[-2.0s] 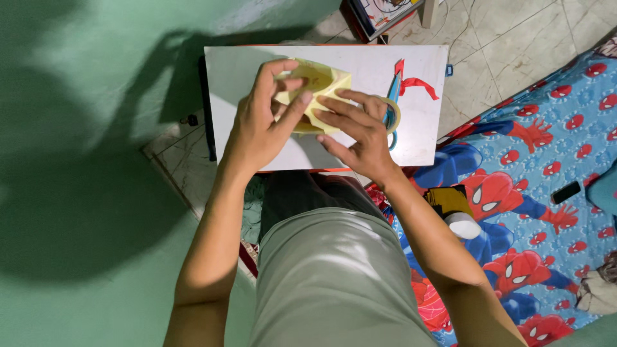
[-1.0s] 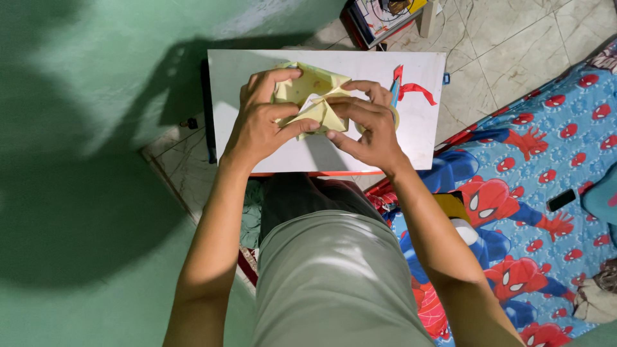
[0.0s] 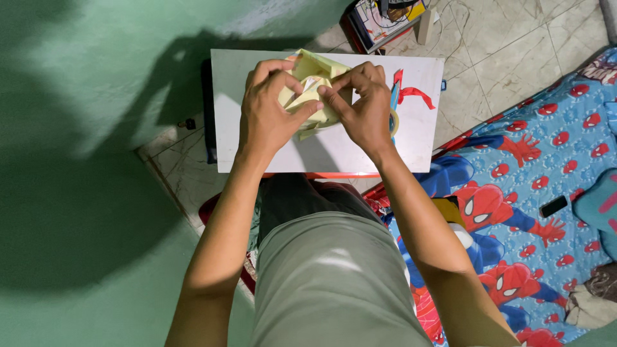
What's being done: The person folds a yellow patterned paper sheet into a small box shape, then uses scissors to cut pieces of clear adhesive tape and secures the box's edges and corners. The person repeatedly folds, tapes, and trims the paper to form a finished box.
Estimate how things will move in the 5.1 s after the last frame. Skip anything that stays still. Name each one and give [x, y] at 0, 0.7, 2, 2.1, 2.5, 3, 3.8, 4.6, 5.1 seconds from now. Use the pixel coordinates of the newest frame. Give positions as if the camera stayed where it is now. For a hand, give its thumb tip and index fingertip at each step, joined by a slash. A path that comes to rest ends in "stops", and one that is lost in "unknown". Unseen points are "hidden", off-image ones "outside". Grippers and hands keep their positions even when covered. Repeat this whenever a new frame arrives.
box wrapped in yellow patterned paper: [312, 92] [319, 83] [327, 91] [327, 91] [326, 84] [339, 86] [328, 87] [310, 97] [283, 101]
left hand: [317, 104]/[296, 91] [333, 113]/[296, 76] [318, 111]/[315, 102] [333, 127]/[320, 103] [341, 107]/[323, 109] [341, 91]/[325, 86] [330, 157]/[334, 102] [314, 157]/[321, 105] [308, 148]/[318, 98]
right hand: [322, 90]/[337, 88] [340, 60]/[344, 52] [358, 130]/[374, 108] [352, 119]/[369, 104] [366, 100]/[391, 82] [345, 115]/[356, 101] [342, 105]/[354, 105] [337, 125]/[368, 91] [317, 92]/[321, 93]

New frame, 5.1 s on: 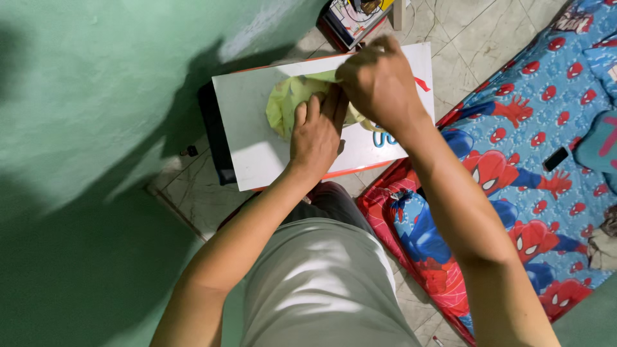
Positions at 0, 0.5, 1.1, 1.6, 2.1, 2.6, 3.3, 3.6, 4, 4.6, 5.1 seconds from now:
box wrapped in yellow patterned paper: [308, 96] [320, 97] [328, 96] [339, 95] [351, 88] [343, 87] [345, 88] [350, 84] [343, 80] [342, 74] [364, 72]
blue scissors: [384, 135] [384, 135] [384, 135] [384, 135] [384, 135] [384, 135] [418, 93] [418, 93] [415, 92] [432, 110] [505, 112]
left hand: [337, 137]/[339, 87] [331, 131]/[337, 104] [336, 131]/[337, 93] [341, 130]/[333, 66] [356, 52]/[344, 47] [360, 43]/[363, 31] [343, 104]/[337, 67] [358, 128]/[359, 64] [372, 124]/[359, 52] [362, 117]/[363, 103] [348, 60]/[333, 21]
right hand: [341, 80]/[346, 79] [352, 100]/[349, 91] [359, 111]/[396, 65] [374, 77]/[375, 81] [417, 93]/[412, 92] [385, 129]/[398, 123] [378, 134]/[390, 120] [379, 131]/[394, 113] [383, 132]/[399, 110] [393, 136]/[403, 124] [407, 144]/[412, 132]

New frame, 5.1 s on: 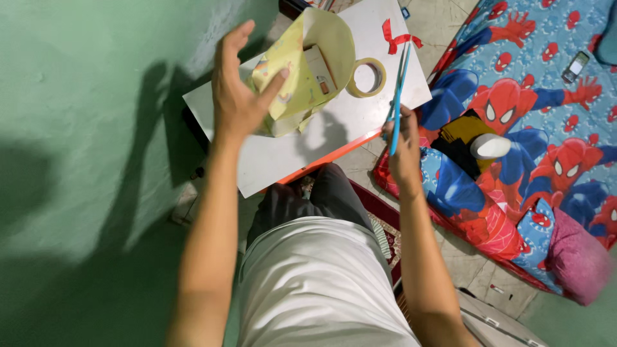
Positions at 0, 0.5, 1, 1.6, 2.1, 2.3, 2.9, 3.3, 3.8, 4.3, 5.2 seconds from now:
box wrapped in yellow patterned paper: [304, 75] [296, 79] [313, 89] [292, 91] [291, 93] [289, 93] [290, 92] [289, 91] [289, 90] [288, 90] [288, 86]
blue scissors: [398, 98] [376, 122] [355, 140] [299, 129] [289, 114] [289, 112] [293, 113] [293, 111] [290, 109] [290, 108] [312, 112]
left hand: [282, 70]/[256, 39] [266, 68]/[261, 84] [279, 65]/[278, 68] [319, 113]/[319, 98] [318, 120]/[316, 110] [315, 122]/[316, 108] [316, 120]/[317, 105] [316, 119]/[316, 104] [316, 118]/[317, 100] [317, 119]/[318, 99] [316, 110]/[316, 86]
right hand: [389, 122]/[394, 106] [363, 156]/[382, 127] [344, 179]/[374, 149] [304, 168]/[339, 147] [295, 157]/[333, 137] [296, 155]/[333, 135] [299, 153]/[335, 134] [298, 152]/[333, 135] [298, 150]/[333, 133] [300, 148]/[334, 129] [332, 154]/[354, 131]

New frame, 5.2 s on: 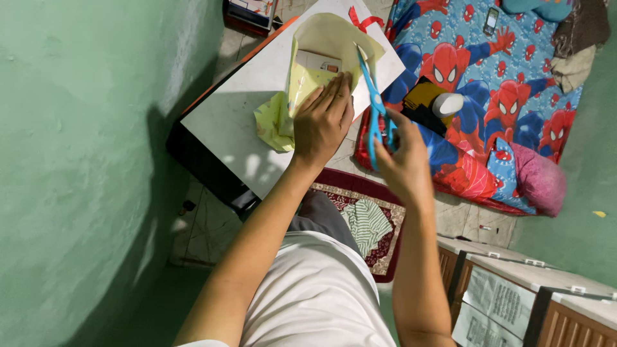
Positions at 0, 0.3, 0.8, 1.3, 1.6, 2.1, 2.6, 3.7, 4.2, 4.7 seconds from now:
box wrapped in yellow patterned paper: [313, 81] [309, 76] [322, 75] [336, 77] [337, 77] [337, 73] [335, 83] [325, 86] [325, 82] [328, 71]
blue scissors: [375, 100] [385, 101] [395, 62] [399, 42] [400, 38] [401, 27] [391, 32] [366, 14] outside outside
left hand: [348, 100]/[345, 75] [353, 90]/[344, 65] [368, 74]/[364, 57] [387, 62]/[377, 51] [387, 63]/[377, 51] [381, 61]/[376, 50] [386, 75]/[382, 66] [378, 60]/[373, 42] [378, 55]/[374, 42] [377, 49]/[357, 48]
right hand: [373, 139]/[389, 112] [390, 139]/[397, 110] [412, 100]/[413, 62] [427, 76]/[421, 35] [429, 70]/[423, 30] [433, 53]/[423, 20] [427, 54]/[415, 15] [416, 29]/[404, 3] outside outside

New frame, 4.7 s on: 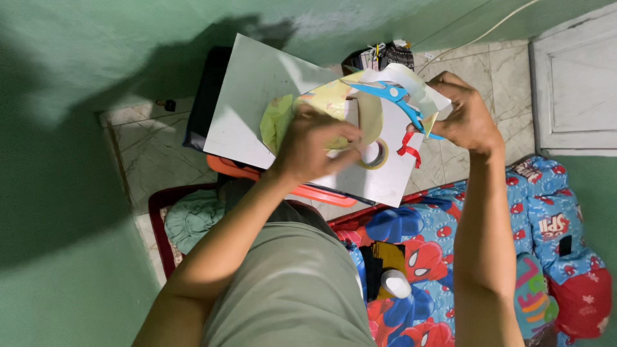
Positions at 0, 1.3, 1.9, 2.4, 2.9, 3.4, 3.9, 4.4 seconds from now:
box wrapped in yellow patterned paper: [323, 114] [326, 131] [327, 129] [334, 136] [337, 139] [333, 131] [336, 135] [322, 140]
blue scissors: [393, 93] [388, 94] [397, 89] [395, 142] [370, 132] [358, 113] [350, 122] [365, 125]
left hand: [360, 146]/[352, 128] [337, 97]/[332, 102] [336, 99]/[331, 101] [342, 106]/[346, 96] [336, 124]/[338, 99] [344, 158]/[338, 150] [336, 175]/[330, 153] [323, 188]/[330, 167]
right hand: [412, 130]/[418, 99] [410, 122]/[407, 87] [416, 116]/[413, 85] [388, 163]/[402, 157] [364, 147]/[370, 142] [340, 135]/[347, 133] [319, 148]/[330, 135] [326, 190]/[346, 150]

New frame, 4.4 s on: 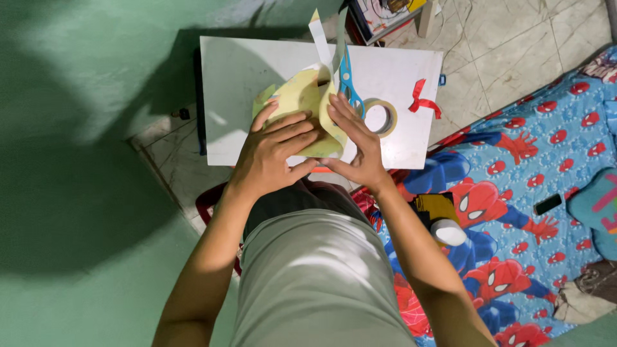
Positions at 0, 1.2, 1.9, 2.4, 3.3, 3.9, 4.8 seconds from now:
box wrapped in yellow patterned paper: [301, 111] [294, 108] [290, 107] [293, 109] [294, 120] [288, 110] [291, 113]
left hand: [317, 160]/[317, 137] [313, 151]/[314, 128] [312, 141]/[311, 130] [297, 156]/[300, 122] [296, 162]/[293, 101] [301, 81]/[303, 67] [301, 78]/[307, 53]
right hand: [324, 160]/[332, 112] [321, 143]/[322, 124] [315, 142]/[314, 130] [316, 144]/[309, 130] [322, 150]/[303, 136] [318, 151]/[300, 135] [321, 138]/[301, 102]

